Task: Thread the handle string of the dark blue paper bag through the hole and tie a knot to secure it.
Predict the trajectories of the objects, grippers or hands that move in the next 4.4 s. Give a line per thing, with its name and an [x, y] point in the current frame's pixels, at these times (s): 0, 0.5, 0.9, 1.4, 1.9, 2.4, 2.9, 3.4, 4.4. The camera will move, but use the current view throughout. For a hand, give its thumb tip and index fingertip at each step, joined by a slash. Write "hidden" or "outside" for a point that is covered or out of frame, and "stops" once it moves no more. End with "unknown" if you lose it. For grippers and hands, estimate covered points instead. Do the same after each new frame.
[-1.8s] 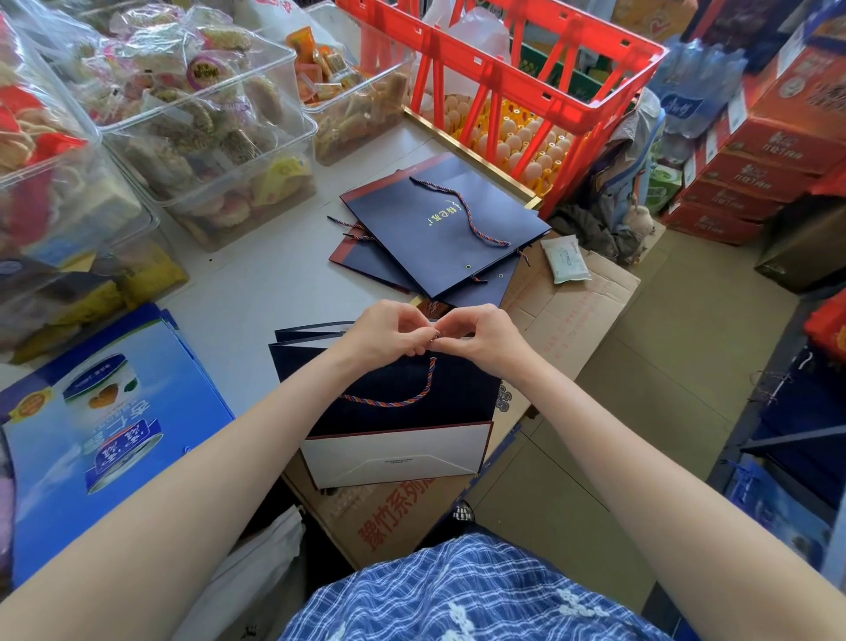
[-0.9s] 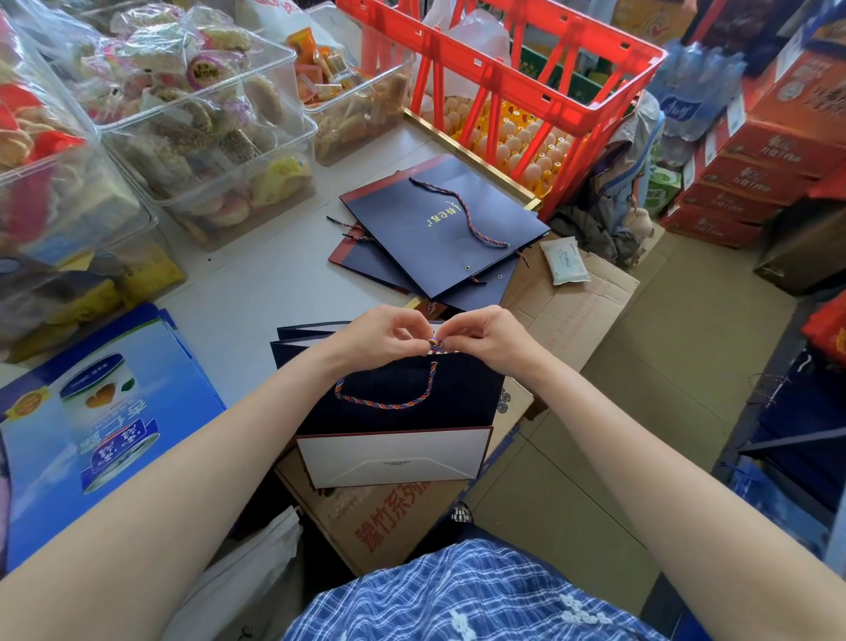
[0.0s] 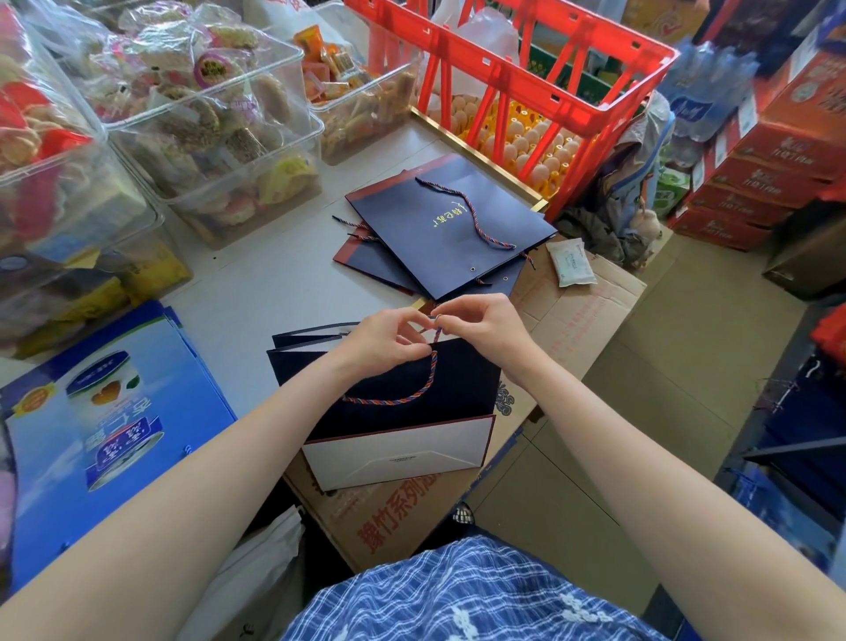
dark blue paper bag with cord handles: [397, 404] [395, 403] [393, 407] [385, 401] [403, 420] [404, 407] [411, 405] [415, 403] [409, 400]
left hand: [428, 347]/[436, 331] [418, 344]/[421, 346] [416, 344]/[420, 339] [409, 340]/[413, 334] [410, 360]/[412, 370] [432, 321]/[443, 341] [435, 321]/[435, 327] [433, 327]/[429, 327] [429, 323]/[428, 323]
right hand: [436, 319]/[431, 316] [472, 311]/[475, 310] [417, 353]/[422, 359] [442, 342]/[454, 348] [434, 356]/[423, 357] [426, 333]/[426, 325] [439, 327]/[438, 324] [437, 329]/[446, 320] [438, 325]/[438, 318]

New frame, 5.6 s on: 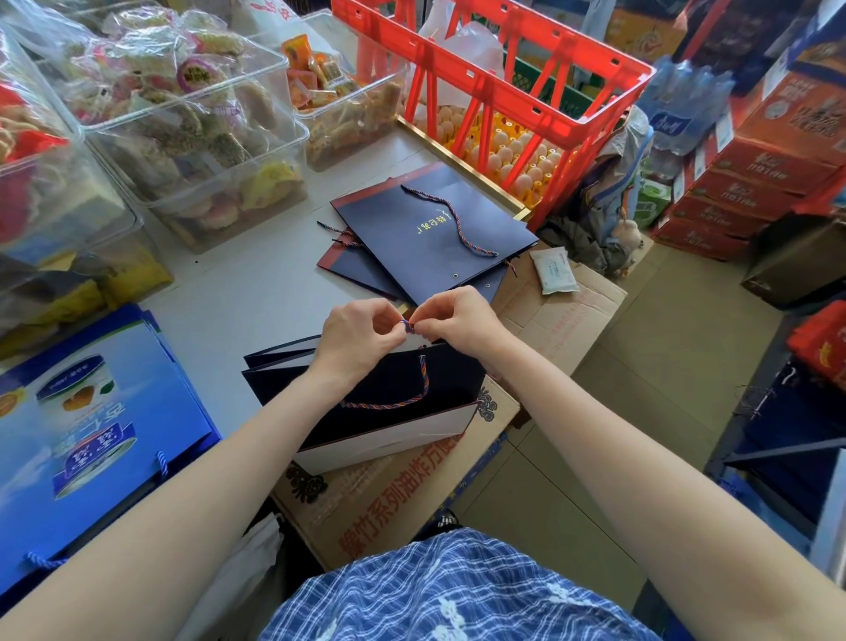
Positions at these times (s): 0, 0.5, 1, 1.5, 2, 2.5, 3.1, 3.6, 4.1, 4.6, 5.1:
left hand: [402, 322]/[403, 326] [405, 318]/[400, 325] [404, 329]/[407, 330] [411, 332]/[410, 330] [408, 328]/[401, 320] [410, 334]/[407, 328] [400, 332]/[405, 330] [414, 323]/[411, 323] [433, 325]/[408, 335] [403, 297]/[413, 305] [323, 337]/[313, 343]
right hand: [415, 326]/[409, 327] [417, 329]/[408, 331] [416, 330]/[408, 327] [418, 327]/[412, 318] [413, 325]/[414, 318] [416, 327]/[411, 317] [421, 329]/[408, 327] [406, 335]/[408, 317] [431, 337]/[425, 329] [424, 339]/[422, 332] [410, 339]/[405, 331]

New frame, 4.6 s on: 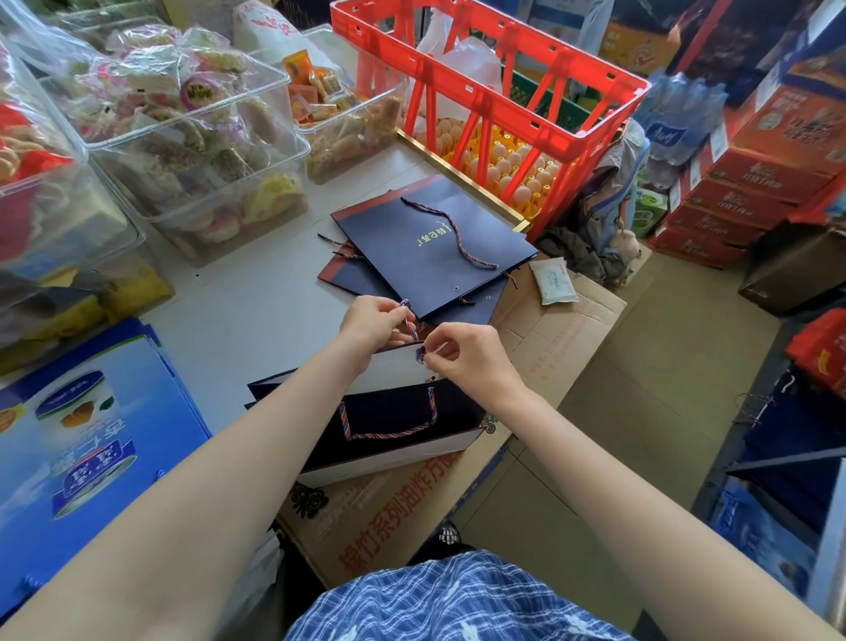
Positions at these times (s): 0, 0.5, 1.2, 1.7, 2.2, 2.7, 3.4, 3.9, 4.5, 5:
dark blue paper bag with cord handles: [391, 415] [379, 409] stops
left hand: [405, 312]/[415, 320] [326, 353]/[315, 360] [328, 388]/[316, 378] [324, 374]/[307, 369] [320, 329]/[329, 360] [354, 339]/[345, 351] [336, 339]/[332, 335] [340, 338]/[341, 341] [342, 343]/[342, 346] [353, 351]/[347, 350]
right hand: [427, 354]/[424, 347] [413, 354]/[408, 346] [336, 341]/[332, 320] [331, 345]/[335, 338] [339, 326]/[338, 324] [339, 345]/[348, 335] [348, 343]/[339, 345] [344, 344]/[345, 334] [348, 351]/[344, 340] [347, 368]/[341, 340]

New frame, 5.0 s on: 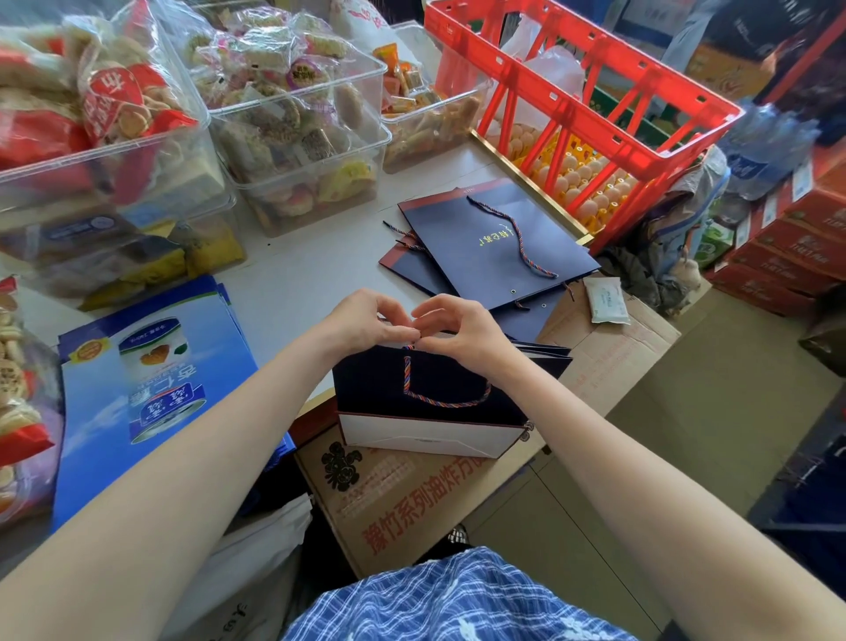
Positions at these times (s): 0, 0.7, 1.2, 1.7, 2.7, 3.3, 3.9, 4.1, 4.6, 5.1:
left hand: [420, 334]/[415, 333] [420, 330]/[418, 319] [421, 333]/[422, 317] [417, 326]/[414, 317] [416, 321]/[421, 330] [426, 332]/[424, 336] [423, 333]/[418, 320] [427, 328]/[424, 316] [417, 330]/[423, 320] [415, 326]/[417, 285]
right hand: [412, 350]/[411, 321] [420, 324]/[423, 319] [420, 329]/[423, 323] [423, 331]/[421, 329] [433, 327]/[432, 328] [435, 329]/[435, 327] [431, 324]/[429, 323] [429, 324]/[421, 319] [452, 300]/[454, 309] [440, 280]/[445, 271]

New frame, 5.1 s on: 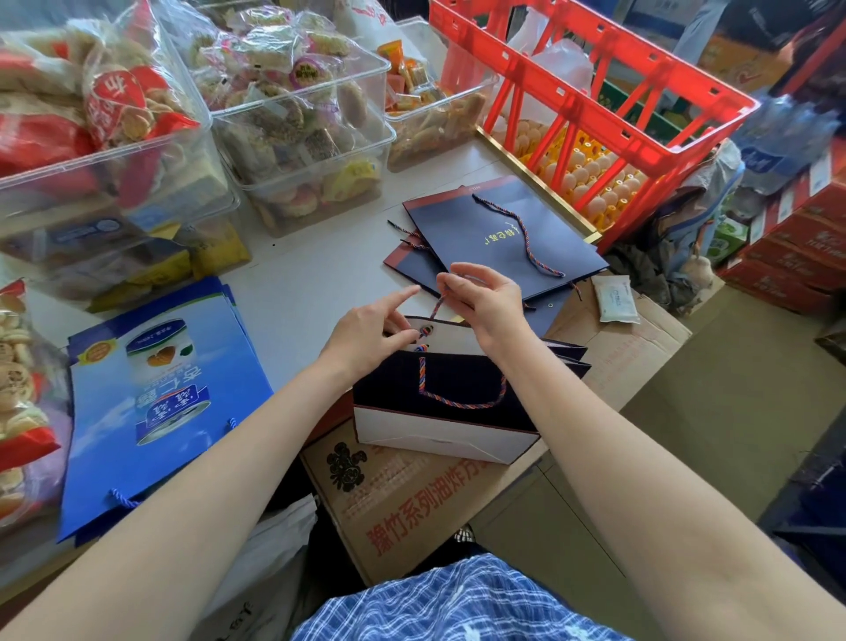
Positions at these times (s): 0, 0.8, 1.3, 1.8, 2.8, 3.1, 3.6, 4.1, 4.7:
dark blue paper bag with cord handles: [449, 391] [458, 387] [459, 385] [459, 394] [488, 352] [455, 201] [361, 308] [353, 309] [340, 315]
left hand: [418, 329]/[420, 286] [445, 343]/[435, 307] [448, 326]/[448, 307] [452, 351]/[443, 324] [480, 291]/[484, 292] [469, 139]/[464, 128] [360, 419]/[343, 367] [345, 414]/[353, 404] [347, 401]/[347, 368]
right hand: [442, 282]/[448, 273] [481, 325]/[471, 312] [477, 293]/[489, 289] [522, 302]/[505, 309] [572, 325]/[581, 300] [570, 169]/[602, 137] [443, 380]/[426, 352] [472, 359]/[449, 319] [416, 352]/[439, 328]

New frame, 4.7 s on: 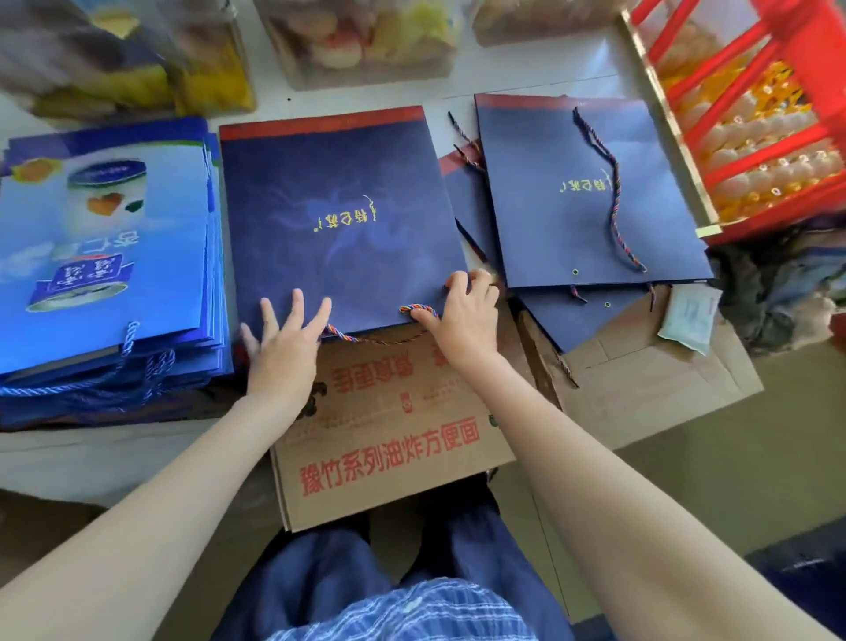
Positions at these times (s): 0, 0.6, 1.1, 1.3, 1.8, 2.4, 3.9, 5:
dark blue paper bag with cord handles: [586, 190] [604, 190] [619, 195] [620, 196] [616, 196] [622, 196] [574, 438] [634, 407]
left hand: [309, 334]/[323, 293] [500, 318]/[508, 272] [552, 316]/[554, 289] [566, 329]/[565, 311] [562, 306]/[546, 290] [566, 256]/[553, 253] [610, 334]/[603, 330] [685, 318]/[688, 303]
right hand: [413, 304]/[454, 284] [611, 273]/[617, 245] [613, 325]/[609, 291] [598, 323]/[593, 311] [648, 294]/[653, 282] [670, 295]/[654, 297] [708, 338]/[700, 343] [700, 337]/[694, 338]

